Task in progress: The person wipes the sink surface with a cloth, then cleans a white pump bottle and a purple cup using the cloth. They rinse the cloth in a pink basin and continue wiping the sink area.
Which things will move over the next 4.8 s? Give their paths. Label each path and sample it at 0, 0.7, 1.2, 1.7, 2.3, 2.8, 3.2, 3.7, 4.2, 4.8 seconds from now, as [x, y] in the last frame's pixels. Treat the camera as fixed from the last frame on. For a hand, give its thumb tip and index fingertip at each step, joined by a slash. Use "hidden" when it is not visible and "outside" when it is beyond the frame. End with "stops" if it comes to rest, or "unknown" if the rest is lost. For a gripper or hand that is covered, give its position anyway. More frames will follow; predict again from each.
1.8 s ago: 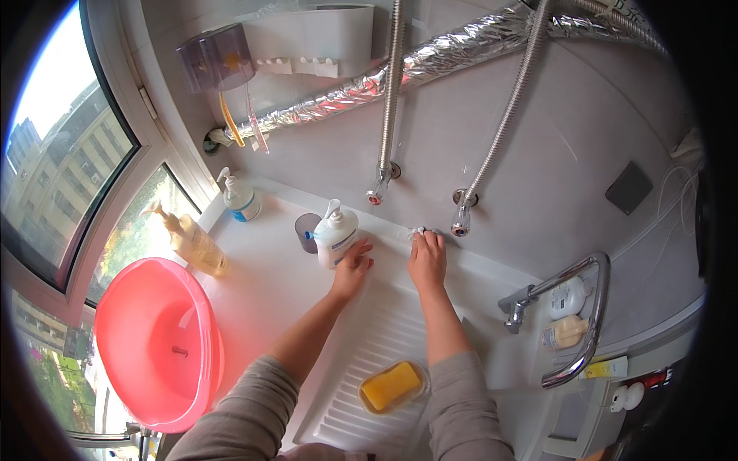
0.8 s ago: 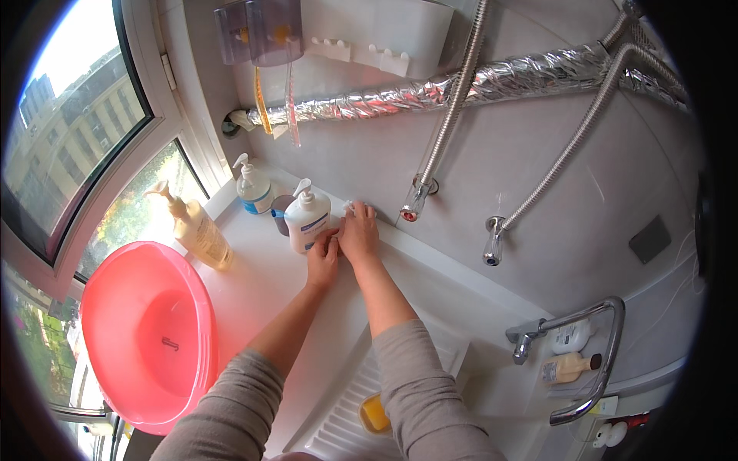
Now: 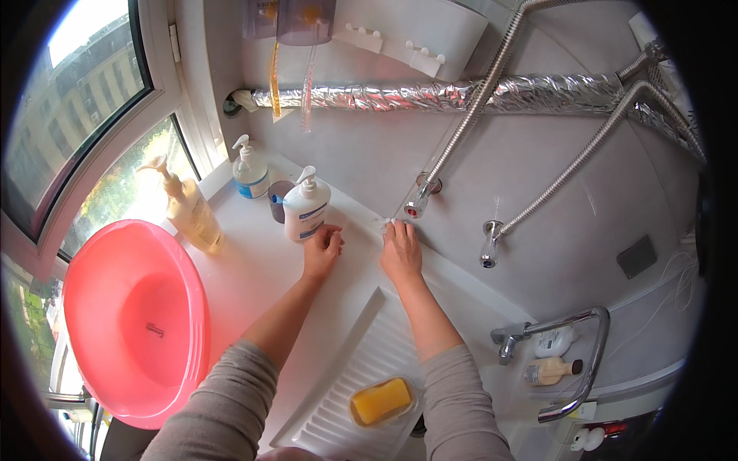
white cloth: [390, 222] [404, 232] [387, 221] [349, 203] [395, 223] [469, 275] [511, 304] [406, 238] [509, 301] [404, 239]
right hand: [385, 238]/[390, 229] [398, 243]/[402, 237] [384, 236]/[386, 227] [350, 214]/[353, 207] [383, 236]/[389, 231] [462, 282]/[467, 279] [498, 308]/[506, 305] [403, 246]/[406, 244] [495, 304]/[503, 301] [402, 249]/[403, 241]

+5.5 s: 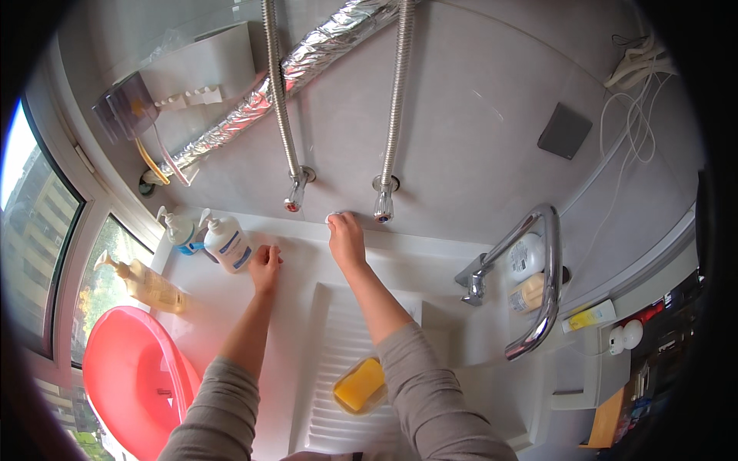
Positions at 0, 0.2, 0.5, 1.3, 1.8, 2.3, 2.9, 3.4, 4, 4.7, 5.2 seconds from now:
white cloth: [332, 218] [359, 195] [324, 222] [355, 235] [332, 255] [285, 246] [395, 264] [404, 267] [311, 229] [285, 227] [287, 258]
left hand: [274, 244]/[279, 252] [276, 249]/[281, 256] [278, 247]/[281, 255] [279, 247]/[283, 255] [276, 247]/[281, 254] [275, 246]/[278, 251] [277, 246]/[283, 253] [275, 246]/[280, 254] [277, 245]/[281, 252] [269, 245]/[266, 248] [305, 273]/[302, 261]
right hand: [333, 226]/[330, 220] [358, 208]/[355, 199] [333, 229]/[325, 221] [367, 249]/[357, 237] [334, 266]/[333, 260] [285, 262]/[281, 254] [381, 281]/[388, 267] [411, 278]/[410, 268] [295, 250]/[289, 231] [271, 248]/[263, 234] [305, 268]/[301, 245]

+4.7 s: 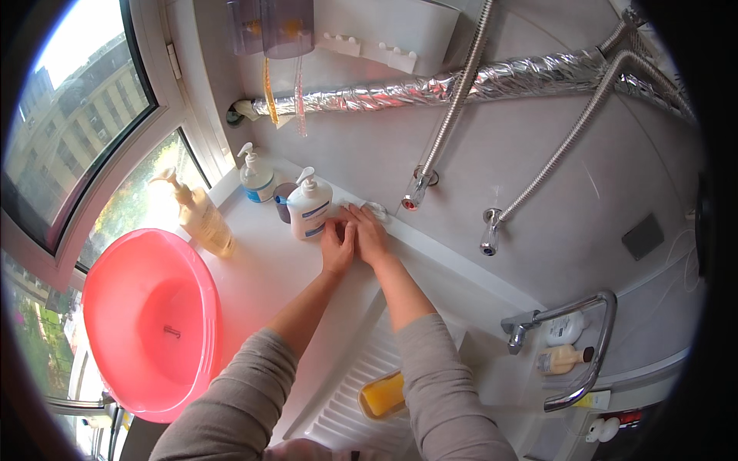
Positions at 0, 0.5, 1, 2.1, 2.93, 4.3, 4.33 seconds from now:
white cloth: [371, 211] [364, 243] [350, 228] [280, 398] [296, 421] [435, 284] [430, 275]
left hand: [350, 223]/[344, 225] [380, 265]/[380, 252] [365, 254]/[365, 240] [274, 410]/[279, 398] [267, 411]/[275, 418] [323, 287]/[317, 277] [326, 279]/[317, 268]
right hand: [349, 226]/[346, 209] [376, 259]/[380, 235] [365, 250]/[355, 229] [297, 410]/[280, 397] [322, 396]/[318, 394] [422, 297]/[434, 284] [416, 291]/[429, 276]

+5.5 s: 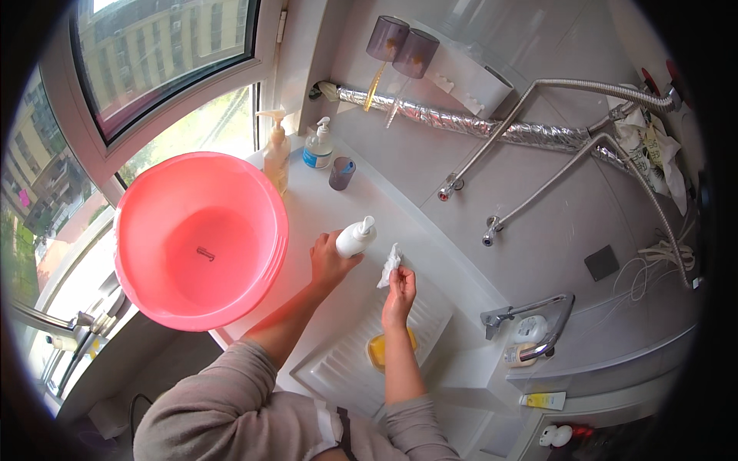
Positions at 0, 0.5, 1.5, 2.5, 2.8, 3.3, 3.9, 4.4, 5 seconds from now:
white cloth: [390, 265] [327, 312] [344, 310] [394, 327] [403, 363] [411, 351] [434, 338] [407, 358] [429, 340]
white pump bottle: [354, 239] [308, 330] [316, 332] [369, 353] [365, 377] [369, 369] [389, 371] [383, 390] [382, 345]
left hand: [359, 257]/[346, 234] [318, 347]/[308, 315] [321, 349]/[313, 317] [361, 370]/[360, 334] [366, 374]/[365, 337] [344, 332]/[352, 328] [360, 363]/[369, 340] [366, 334]/[395, 358] [332, 317]/[369, 314]
right hand: [394, 271]/[393, 271] [328, 311]/[320, 304] [340, 311]/[330, 299] [412, 321]/[397, 316] [390, 363]/[392, 335] [394, 377]/[411, 345] [439, 345]/[432, 336] [421, 391]/[409, 350] [398, 366]/[416, 327]

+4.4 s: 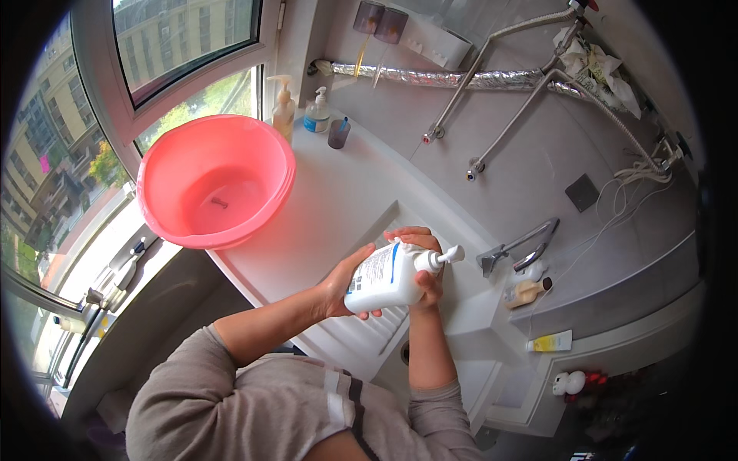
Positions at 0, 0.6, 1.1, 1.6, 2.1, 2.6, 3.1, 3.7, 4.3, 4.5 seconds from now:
white cloth: [404, 242] [422, 237] [420, 206] [381, 222] [339, 239] [391, 236] [387, 234] [379, 231] [422, 225] [425, 232]
white pump bottle: [386, 278] [381, 242] [377, 242] [364, 241] [363, 208] [365, 215] [365, 212] [370, 223] [389, 261] [392, 263]
left hand: [367, 241]/[395, 267] [336, 231]/[369, 232] [347, 226]/[387, 232] [347, 217]/[384, 221] [336, 192]/[378, 209] [344, 190]/[385, 199] [348, 190]/[381, 200] [357, 225]/[381, 217] [382, 285]/[383, 220] [378, 271]/[376, 232]
right hand: [420, 273]/[404, 238] [398, 256]/[411, 233] [413, 234]/[409, 211] [367, 251]/[356, 225] [340, 263]/[330, 241] [378, 257]/[387, 236] [366, 260]/[361, 249] [373, 253]/[394, 207] [417, 230]/[405, 221] [406, 230]/[410, 227]

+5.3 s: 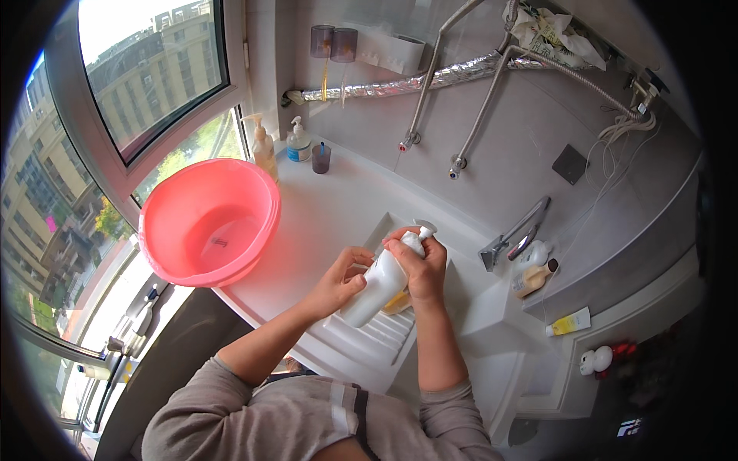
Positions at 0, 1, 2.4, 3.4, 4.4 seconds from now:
white cloth: hidden [422, 224] [379, 267] [418, 208] hidden
white pump bottle: [379, 284] [374, 264] [360, 224] [360, 213] [364, 249]
left hand: [369, 282]/[372, 259] [352, 255]/[375, 257] [341, 224]/[355, 224] [354, 216]/[347, 198] [374, 274]/[349, 234]
right hand: [393, 243]/[392, 240] [433, 231]/[411, 203] [375, 268]/[393, 238] [440, 219]/[413, 189] [391, 263]/[354, 260]

